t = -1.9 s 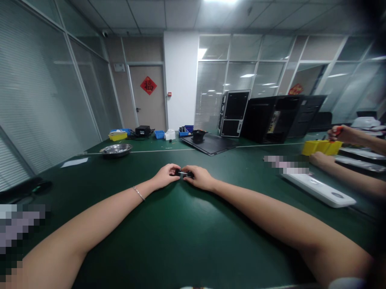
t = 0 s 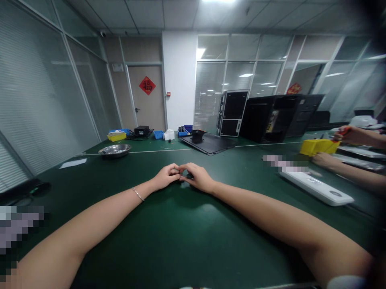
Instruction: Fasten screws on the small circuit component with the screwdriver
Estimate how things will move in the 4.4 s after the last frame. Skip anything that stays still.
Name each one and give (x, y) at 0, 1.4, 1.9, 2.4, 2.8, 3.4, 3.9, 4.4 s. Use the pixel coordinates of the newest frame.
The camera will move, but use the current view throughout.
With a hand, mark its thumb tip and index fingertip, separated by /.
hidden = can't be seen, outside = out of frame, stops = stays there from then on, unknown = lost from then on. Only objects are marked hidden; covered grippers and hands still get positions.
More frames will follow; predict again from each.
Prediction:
left hand: (183, 177)/(181, 173) (181, 174)/(183, 168) (180, 173)/(182, 169) (180, 174)/(183, 170) (180, 174)/(183, 170) (181, 175)/(184, 170) (177, 166)/(181, 166) (180, 172)/(182, 166)
right hand: (181, 178)/(178, 172) (183, 170)/(184, 172) (184, 172)/(186, 176) stops

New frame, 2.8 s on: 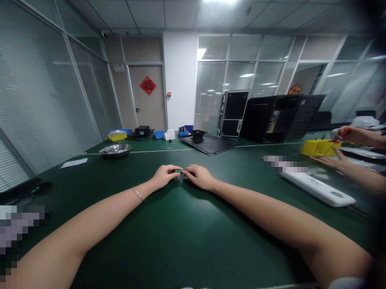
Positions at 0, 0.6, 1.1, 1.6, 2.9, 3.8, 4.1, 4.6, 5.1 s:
left hand: (181, 174)/(183, 170) (181, 175)/(184, 170) (178, 166)/(181, 166) (180, 172)/(182, 166) (181, 171)/(180, 166) (181, 173)/(179, 168) stops

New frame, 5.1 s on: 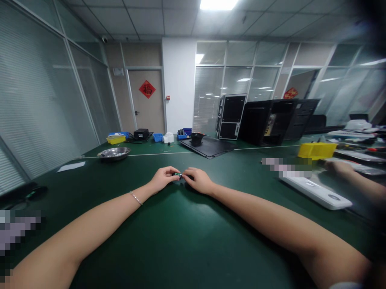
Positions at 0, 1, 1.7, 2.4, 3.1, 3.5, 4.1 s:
small screwdriver with dark handle: (183, 175) (185, 171) (187, 177) (188, 170) stops

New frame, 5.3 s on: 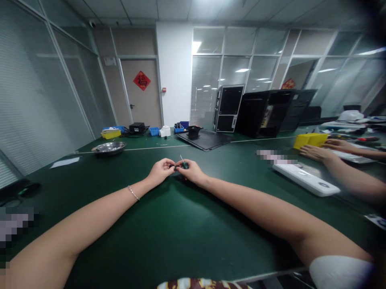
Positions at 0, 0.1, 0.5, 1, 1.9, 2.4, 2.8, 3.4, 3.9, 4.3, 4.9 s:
small screwdriver with dark handle: (184, 163) (184, 163) (186, 162) (185, 162) (193, 143) (202, 157) (199, 163) stops
small black and green circuit component: (175, 167) (175, 167) (175, 168) (173, 167) (187, 152) (191, 164) (193, 164) (193, 163) (195, 165) stops
left hand: (176, 168)/(174, 165) (176, 169)/(175, 165) (177, 169)/(175, 167) (175, 168)/(172, 166) (187, 153)/(185, 153) (190, 162)/(189, 160) (194, 163)/(191, 160) (198, 167)/(195, 162) stops
right hand: (176, 168)/(175, 166) (177, 169)/(176, 166) (176, 169)/(179, 164) (174, 166)/(181, 157) (193, 143)/(190, 148) (202, 160)/(197, 162) (201, 163)/(195, 165) (199, 164)/(196, 167) stops

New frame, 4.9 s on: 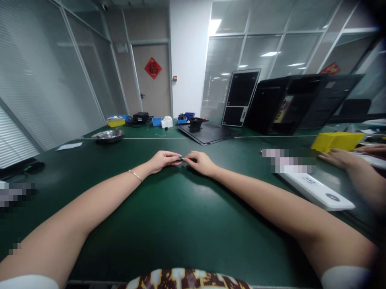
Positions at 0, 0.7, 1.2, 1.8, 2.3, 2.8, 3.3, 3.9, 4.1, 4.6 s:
left hand: (180, 159)/(182, 156) (178, 155)/(174, 153) (180, 154)/(181, 150) (183, 160)/(184, 155) (182, 158)/(183, 155) (182, 159)/(183, 156) (182, 159)/(184, 156) (181, 156)/(181, 154) (181, 155)/(183, 158) (183, 160)/(186, 165)

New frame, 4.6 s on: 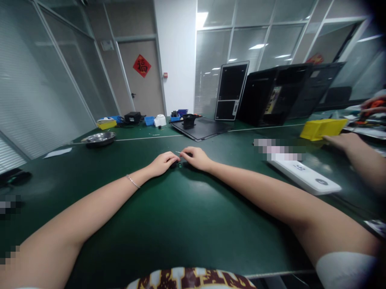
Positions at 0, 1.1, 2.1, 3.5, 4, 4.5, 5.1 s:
small black and green circuit component: (175, 163) (173, 162) (177, 155) (175, 156) stops
left hand: (178, 158)/(180, 162) (177, 169)/(177, 160) (180, 165)/(179, 154) (176, 159)/(178, 153) stops
right hand: (181, 154)/(179, 158) (180, 162)/(180, 159) (179, 160)/(178, 156) (178, 158)/(176, 151) (178, 159)/(176, 153) (179, 154)/(179, 156) (180, 155)/(182, 160)

